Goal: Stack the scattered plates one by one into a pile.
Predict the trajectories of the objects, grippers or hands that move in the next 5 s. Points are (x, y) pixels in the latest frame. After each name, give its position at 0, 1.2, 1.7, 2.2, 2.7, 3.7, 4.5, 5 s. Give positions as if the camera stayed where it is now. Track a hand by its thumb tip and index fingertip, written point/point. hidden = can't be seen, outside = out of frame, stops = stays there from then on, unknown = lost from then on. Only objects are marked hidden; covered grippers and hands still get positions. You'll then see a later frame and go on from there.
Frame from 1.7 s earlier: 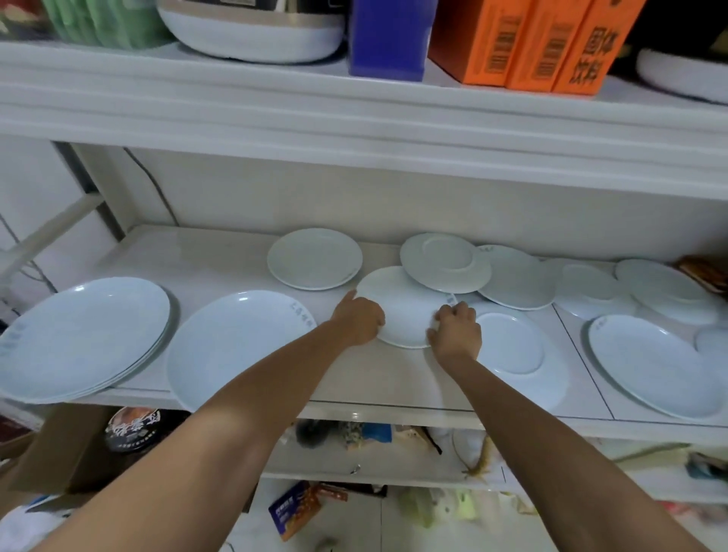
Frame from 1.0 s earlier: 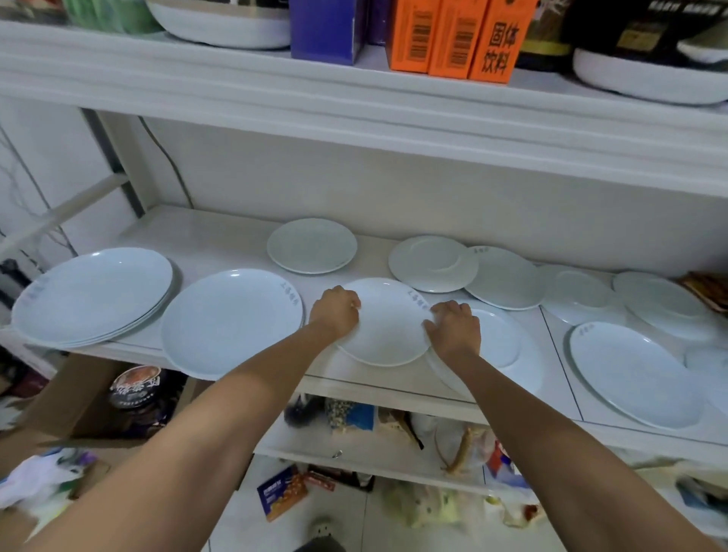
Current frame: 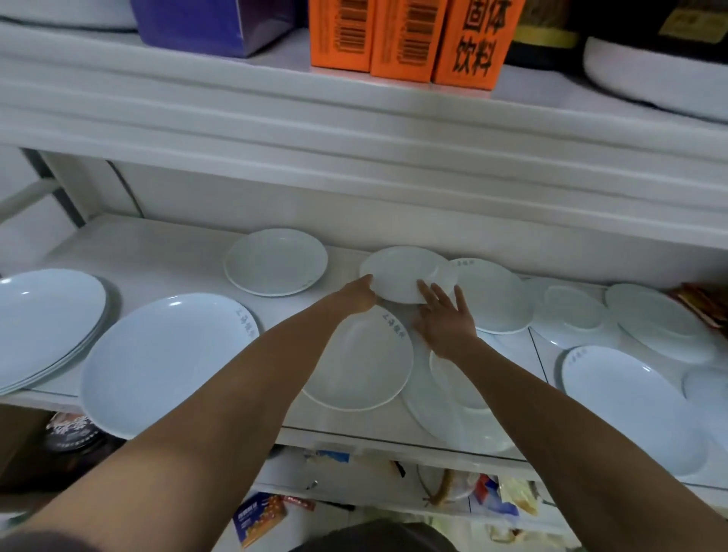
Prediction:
small white plate with lettering: (407, 274) (371, 276) (384, 241) (366, 324) (353, 357) (350, 362) (351, 395) (351, 395)
left hand: (371, 294)/(368, 275) (319, 252)/(306, 253) (363, 354)/(351, 314) (279, 295)/(300, 307) (305, 333)/(310, 337) (321, 315)/(322, 318) (246, 273)/(233, 270) (235, 273)/(238, 270)
right hand: (415, 317)/(417, 299) (412, 239)/(395, 238) (443, 222)/(422, 214) (396, 298)/(408, 299) (385, 327)/(389, 322) (385, 316)/(382, 300) (339, 301)/(345, 305) (294, 274)/(298, 274)

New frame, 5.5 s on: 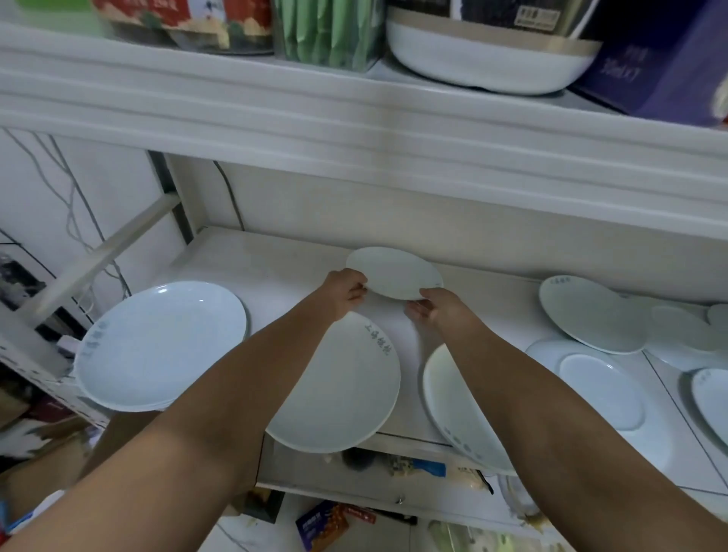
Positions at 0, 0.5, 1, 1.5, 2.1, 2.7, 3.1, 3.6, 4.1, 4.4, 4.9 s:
small white plate with lettering: (394, 273) (406, 273) (478, 354) (490, 385) (488, 396) stops
large white plate with lettering: (601, 396) (601, 396) (601, 396) (601, 396) (601, 396) (612, 412) (609, 413) (614, 420) (612, 423) (630, 411) (702, 366)
left hand: (366, 283)/(370, 285) (367, 261)/(364, 271) (442, 321)/(436, 330) (458, 322)/(431, 339) (501, 332)/(474, 325) (635, 432)/(599, 354) (660, 428)/(596, 367) (667, 456)/(625, 381) (658, 502)/(645, 398) (689, 485)/(671, 401) outside/(727, 326)
right hand: (416, 297)/(419, 291) (453, 306)/(455, 299) (541, 367)/(551, 359) (559, 395)/(558, 391) (612, 386)/(616, 390) (682, 407)/(679, 410) (680, 403)/(684, 410) (690, 405)/(702, 410) (689, 405)/(697, 413) (690, 390)/(699, 395) outside/(702, 345)

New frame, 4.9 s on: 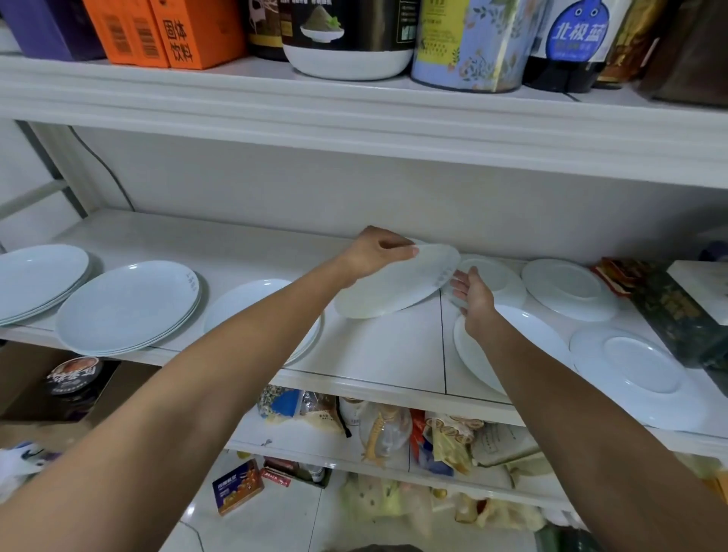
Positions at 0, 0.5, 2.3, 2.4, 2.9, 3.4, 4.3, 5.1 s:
large white plate with lettering: (397, 280) (392, 314) (167, 296) (168, 298) (146, 302) stops
small white plate with lettering: (405, 264) (405, 264) (405, 264) (405, 264) (405, 264) (402, 264) (396, 288) (382, 330)
left hand: (414, 248)/(412, 246) (354, 265)/(362, 280) (60, 269)/(68, 283) (66, 268)/(75, 284) (235, 243)/(233, 243) (381, 286)/(381, 264) (383, 314)/(388, 321) (393, 334)/(374, 359)
right hand: (471, 269)/(450, 277) (454, 282)/(438, 301) (204, 270)/(194, 277) (207, 267)/(198, 276) (323, 269)/(318, 266) (434, 292)/(431, 295) (436, 315)/(427, 307) (433, 358)/(423, 365)

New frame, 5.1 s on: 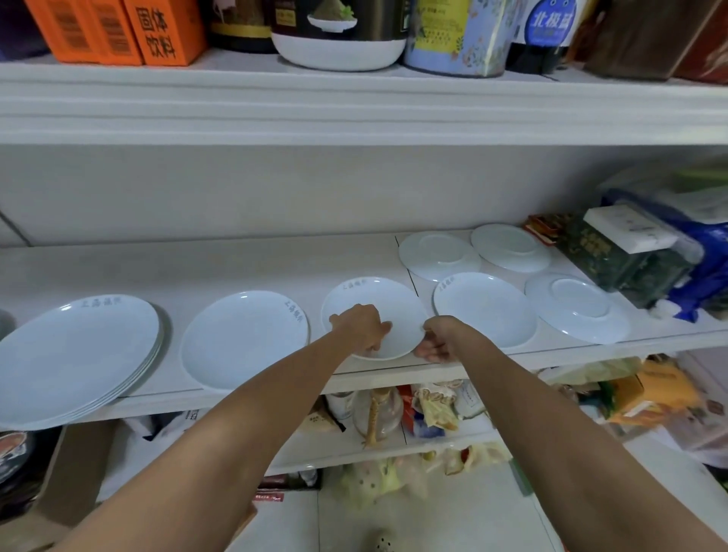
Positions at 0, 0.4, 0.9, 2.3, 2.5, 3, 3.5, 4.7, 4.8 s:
small white plate with lettering: (374, 318) (376, 323) (404, 320) (404, 320) (404, 320) (404, 320) (404, 320) hidden hidden
small white plate with lettering: (439, 254) (439, 254) (439, 254) (437, 254) (435, 253) (432, 232) (410, 281) (394, 313) (394, 313)
white plate with lettering: (486, 308) (486, 308) (481, 311) (491, 319) (491, 319) (491, 319) (491, 319) (490, 319) (500, 319)
left hand: (385, 319)/(373, 347) (395, 318)/(387, 334) (450, 286)/(446, 293) (418, 253)/(418, 253) (419, 253)/(413, 250) (409, 234)/(417, 224) (378, 314)/(402, 312) (444, 308)/(449, 296) (454, 307)/(457, 305)
right hand: (426, 332)/(421, 340) (457, 346)/(456, 352) (521, 308)/(524, 303) (472, 246)/(471, 254) (466, 243)/(467, 252) (476, 214)/(455, 233) (429, 264)/(433, 274) (535, 301)/(539, 301) (535, 303)/(537, 303)

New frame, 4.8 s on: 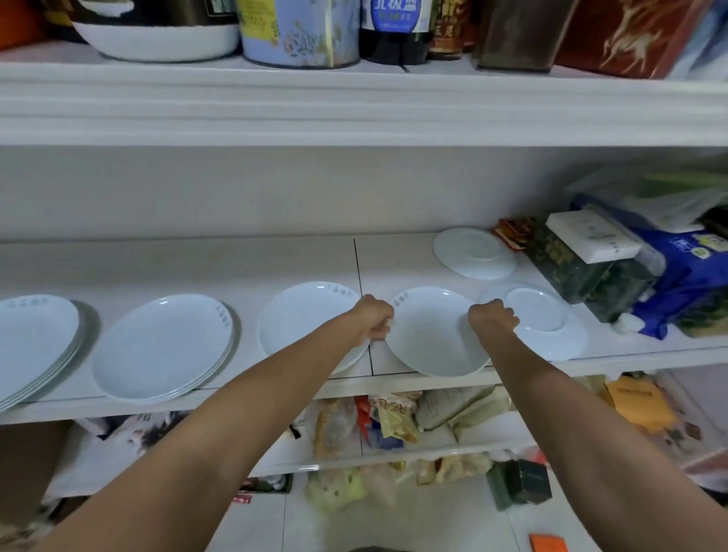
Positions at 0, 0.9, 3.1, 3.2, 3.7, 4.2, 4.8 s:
white plate with lettering: (438, 331) (410, 302) (320, 337) stops
white plate with lettering: (538, 318) (538, 318) (491, 315) (477, 311) (358, 297) (313, 267) (318, 302)
left hand: (387, 318)/(390, 316) (353, 286)/(357, 289) (465, 305)/(459, 299) (447, 298)/(447, 294) (314, 284)/(313, 284) (236, 256)/(245, 275) (274, 285)/(266, 282)
right hand: (481, 314)/(487, 314) (443, 280)/(444, 282) (542, 292)/(550, 296) (520, 288)/(528, 295) (398, 269)/(402, 276) (362, 252)/(347, 255) (370, 275)/(358, 284)

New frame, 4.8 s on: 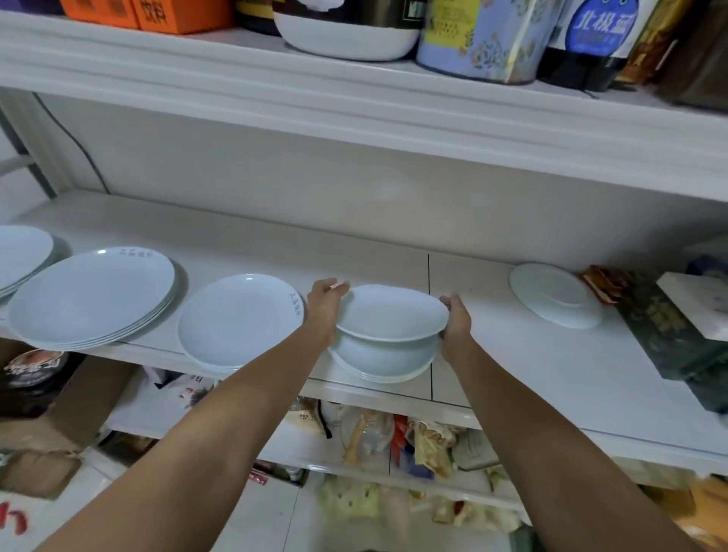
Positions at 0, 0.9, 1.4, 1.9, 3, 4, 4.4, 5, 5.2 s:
white plate with lettering: (389, 312) (386, 329) stops
small white plate with lettering: (556, 295) (556, 295) (556, 295) (556, 295) (534, 292) (373, 243) (285, 289) (258, 303) (256, 313)
left hand: (351, 285)/(343, 281) (356, 283)/(349, 283) (467, 282)/(453, 278) (535, 289)/(531, 290) (529, 297)/(516, 291) (311, 274)/(310, 258) (197, 305)/(219, 301) (167, 308)/(191, 296) (171, 297)/(193, 278)
right hand: (447, 296)/(433, 303) (459, 302)/(439, 313) (571, 328)/(558, 330) (611, 302)/(599, 302) (576, 312)/(583, 311) (413, 242)/(381, 262) (322, 278)/(313, 280) (295, 292)/(295, 296) (296, 308)/(290, 312)

